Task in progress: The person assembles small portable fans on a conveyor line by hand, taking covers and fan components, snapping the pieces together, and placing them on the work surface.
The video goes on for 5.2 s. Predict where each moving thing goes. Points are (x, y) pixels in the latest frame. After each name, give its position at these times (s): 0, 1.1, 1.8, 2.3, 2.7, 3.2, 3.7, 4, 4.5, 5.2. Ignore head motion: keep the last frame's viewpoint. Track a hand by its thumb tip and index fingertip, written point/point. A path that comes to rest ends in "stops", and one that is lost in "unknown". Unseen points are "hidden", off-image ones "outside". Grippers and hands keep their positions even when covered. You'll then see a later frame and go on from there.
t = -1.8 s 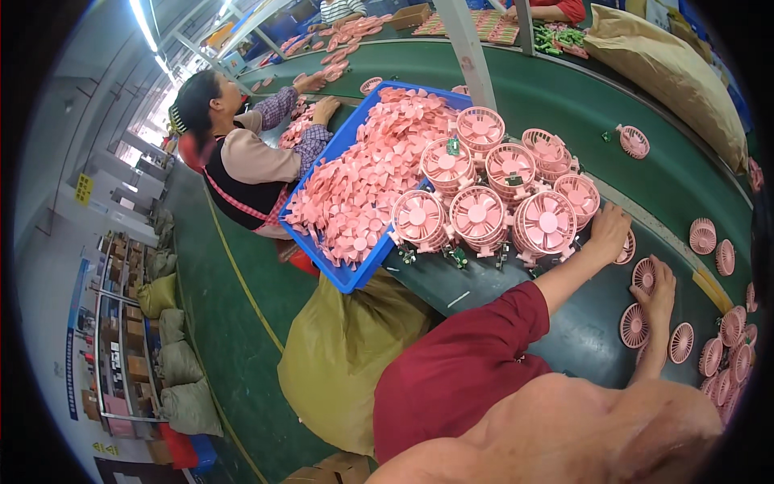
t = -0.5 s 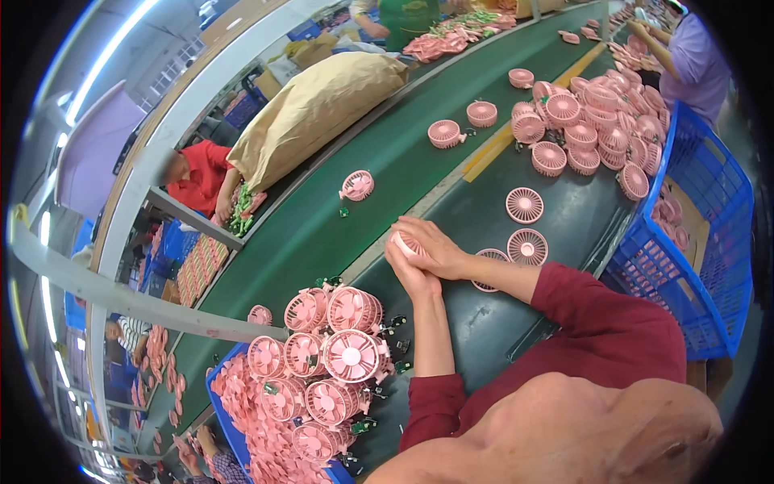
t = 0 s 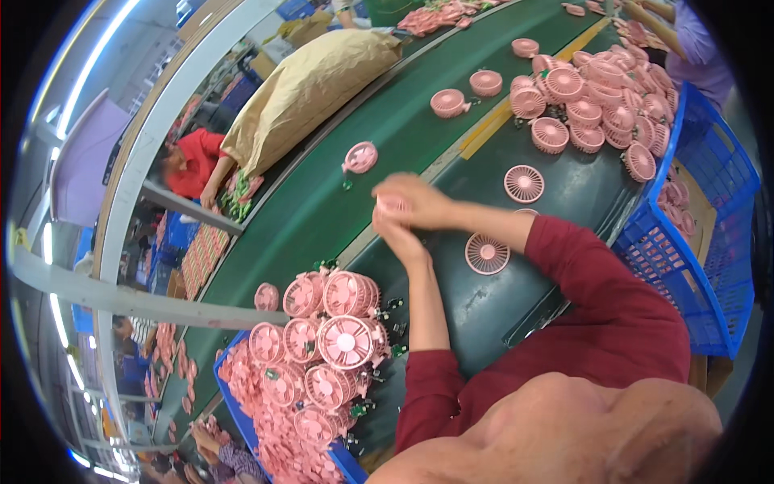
pink fan body with blades: (391, 207) (460, 97) stops
pink round fan grille cover: (394, 201) (459, 93) stops
pink fan body with blades: (360, 157) (404, 167) (446, 189) (425, 183) (424, 187) (397, 168) (439, 115) stops
pink round fan grille cover: (524, 184) (524, 168) (462, 182) (417, 194) (413, 205) (393, 168) (439, 112) stops
pink fan body with blades: (345, 342) (345, 342) (345, 342) (345, 342) (345, 342) (345, 342) (341, 332) (323, 318) (378, 263) (368, 255)
pink round fan grille cover: (487, 252) (487, 252) (487, 252) (487, 252) (487, 252) (487, 252) (484, 255) (449, 245) (391, 254) (373, 249)
left hand: (380, 214)/(378, 202) (396, 159)/(390, 161) (413, 182)/(437, 166) (435, 169)/(427, 166) (437, 174)/(417, 170) (383, 314)/(353, 299) (321, 326)/(315, 322) (306, 311)/(295, 300) (361, 258)/(362, 238) (407, 245)/(383, 237)
right hand: (387, 209)/(380, 188) (509, 198)/(503, 164) (448, 210)/(435, 168) (453, 163)/(435, 160) (443, 158)/(423, 167) (415, 151)/(410, 140) (500, 274)/(468, 249) (466, 260)/(434, 227) (403, 245)/(386, 213) (398, 225)/(377, 226)

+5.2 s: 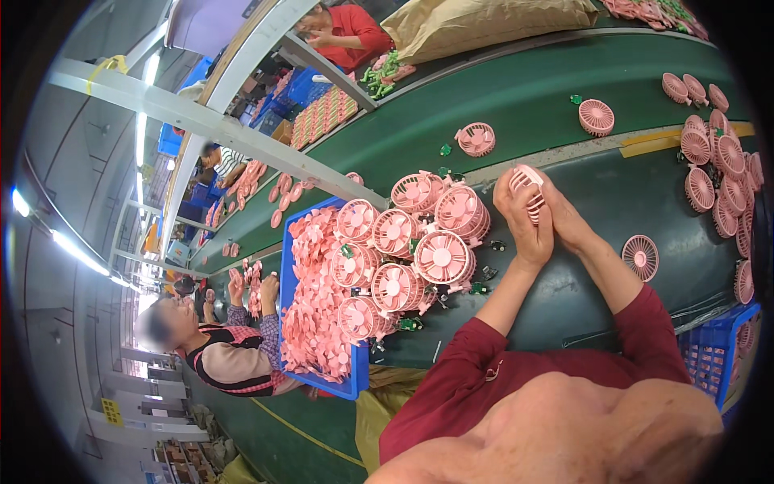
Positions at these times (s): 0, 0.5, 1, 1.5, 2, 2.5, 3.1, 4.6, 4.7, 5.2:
pink fan body with blades: (524, 194) (528, 198) (539, 186) (612, 97) stops
pink round fan grille cover: (531, 191) (534, 197) (543, 185) (615, 95) stops
pink fan body with blades: (476, 139) (476, 139) (476, 139) (511, 127) (536, 135) (566, 205) (552, 190) (577, 103) stops
pink round fan grille cover: (640, 258) (640, 258) (640, 258) (640, 258) (635, 239) (579, 184) (556, 189) (578, 100) stops
left hand: (543, 203)/(527, 182) (495, 179)/(525, 170) (496, 175)/(504, 166) (503, 128)/(479, 127) (510, 127)/(506, 129) (535, 172)/(560, 167) (557, 190)/(544, 173) (561, 197)/(557, 183) stops
right hand: (545, 180)/(520, 169) (529, 220)/(521, 173) (514, 198)/(510, 167) (626, 228)/(630, 188) (628, 258)/(632, 227) (577, 184)/(581, 150) (560, 176)/(538, 168) (572, 146)/(570, 143) stops

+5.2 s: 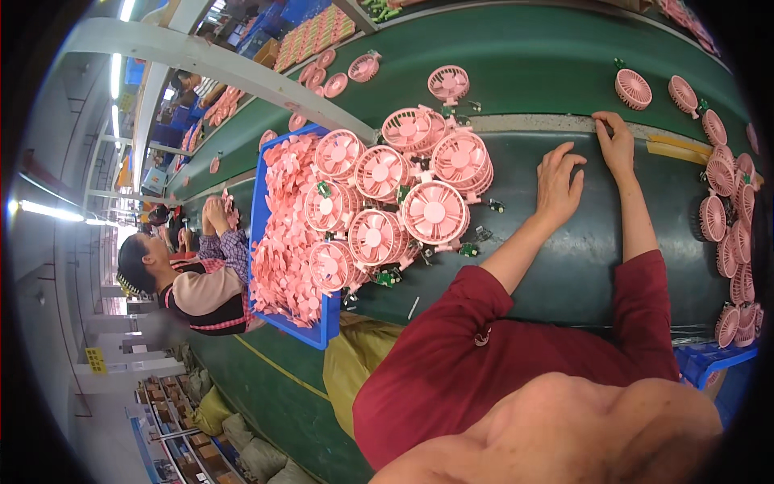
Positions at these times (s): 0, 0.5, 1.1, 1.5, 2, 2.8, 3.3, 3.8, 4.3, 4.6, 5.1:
pink fan body with blades: (449, 82) (449, 82) (449, 82) (449, 82) (449, 82) (449, 82) (449, 82) (449, 82) (449, 82) (545, 80) (495, 42)
right hand: (597, 122)/(595, 116) (598, 125)/(597, 119) (591, 125)/(589, 120) (593, 128)/(592, 123) (592, 127)/(593, 122) (592, 128)/(591, 122) (593, 126)/(591, 122) (600, 123)/(598, 117) (593, 117)/(600, 95) (580, 90)/(592, 65) (522, 59)/(524, 34)

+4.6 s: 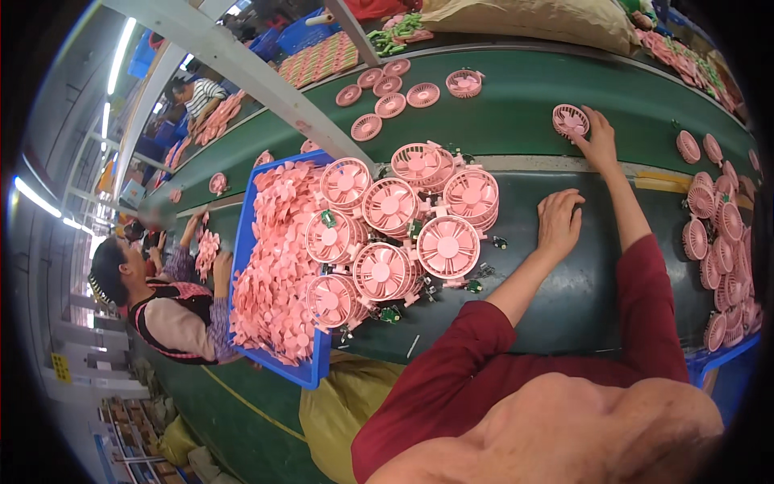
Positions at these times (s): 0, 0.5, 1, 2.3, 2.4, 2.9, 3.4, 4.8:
pink fan body with blades: (570, 121) (521, 85) (477, 72) (545, 207) (534, 209) (572, 180) (541, 141) (547, 158)
pink fan body with blades: (464, 83) (464, 83) (475, 76) (553, 215) stops
pink round fan grille cover: (422, 94) (422, 94) (422, 94) (422, 94) (422, 94) (422, 94) (422, 94) (545, 160)
left hand: (575, 214)/(578, 202) (575, 214)/(576, 201) (573, 228)/(566, 202) (510, 182)/(507, 158) (503, 185)/(499, 169) (523, 163)/(516, 158) (489, 144)/(503, 126) (502, 137)/(527, 134)
right hand: (570, 132)/(582, 108) (517, 102)/(521, 79) (469, 97)/(468, 77) (519, 143)/(513, 144) (518, 144)/(512, 145) (524, 143)/(518, 141) (511, 125)/(508, 106) (530, 163)/(525, 135)

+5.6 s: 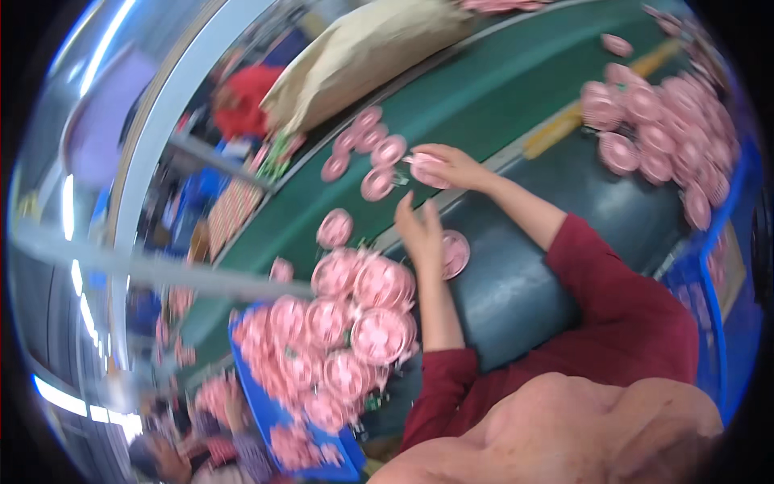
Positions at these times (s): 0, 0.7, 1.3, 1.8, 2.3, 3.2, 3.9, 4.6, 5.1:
pink fan body with blades: (428, 171) (535, 66) stops
pink round fan grille cover: (431, 166) (535, 64) stops
pink round fan grille cover: (388, 151) (388, 151) (388, 151) (388, 151) (454, 158) (507, 167) stops
pink round fan grille cover: (379, 183) (379, 183) (379, 183) (379, 183) (476, 195) (535, 240) stops
pink round fan grille cover: (371, 138) (371, 138) (389, 122) (391, 129) (459, 198) (470, 218) stops
pink round fan grille cover: (335, 167) (335, 167) (335, 167) (335, 167) (416, 189) (506, 203) stops
pink round fan grille cover: (346, 142) (346, 142) (346, 142) (361, 134) (405, 118) (504, 93) (508, 106) (465, 135) (441, 174)
pink round fan grille cover: (368, 119) (368, 119) (368, 119) (368, 119) (422, 114) (509, 115) (508, 125) hidden hidden
pink fan body with blades: (335, 227) (335, 227) (335, 227) (335, 227) (335, 227) (387, 185) (456, 177) (425, 203) (407, 231)
left hand: (418, 208)/(404, 199) (440, 240)/(442, 232) (455, 215)/(455, 215) (452, 216)/(451, 215) (445, 221)/(447, 223) (391, 188)/(366, 182) (426, 183)/(424, 174) (408, 192)/(413, 182) (397, 207)/(404, 193)
right hand: (416, 171)/(411, 154) (439, 164)/(434, 156) (388, 131)/(384, 114) (385, 140)/(382, 126) (448, 164)/(441, 159) (491, 96)/(489, 87) (492, 112)/(498, 108) (476, 124)/(476, 124) (466, 154)/(458, 146)

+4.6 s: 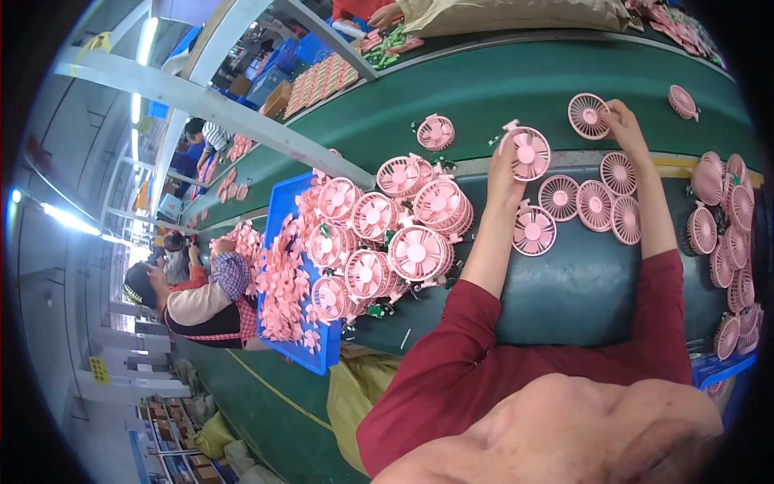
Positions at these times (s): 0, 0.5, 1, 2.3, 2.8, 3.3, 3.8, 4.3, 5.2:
pink round fan grille cover: (619, 173) (619, 173) (619, 173) (622, 172) (625, 174) (511, 118) (507, 123) (504, 157) (591, 113)
pink round fan grille cover: (589, 116) (555, 135) (505, 182) (550, 114) stops
pink fan body with blades: (526, 154) (501, 168) (501, 183) (548, 118) stops
pink fan body with blades: (435, 132) (435, 132) (435, 132) (435, 132) (435, 132) (484, 125) (490, 137) (482, 163) (585, 115)
left hand: (509, 137)/(517, 130) (492, 145)/(506, 135) (501, 148)/(519, 144) (552, 187)/(550, 175) (558, 189)/(555, 176) (515, 158)/(509, 148) (499, 151)/(506, 144) (491, 152)/(504, 137) (525, 164)/(521, 152)
right hand: (599, 115)/(598, 114) (578, 134)/(575, 123) (528, 176)/(525, 149) (619, 174)/(618, 151) (617, 182)/(616, 153) (521, 132)/(514, 100) (509, 131)/(503, 108) (505, 172)/(500, 136) (584, 126)/(588, 100)

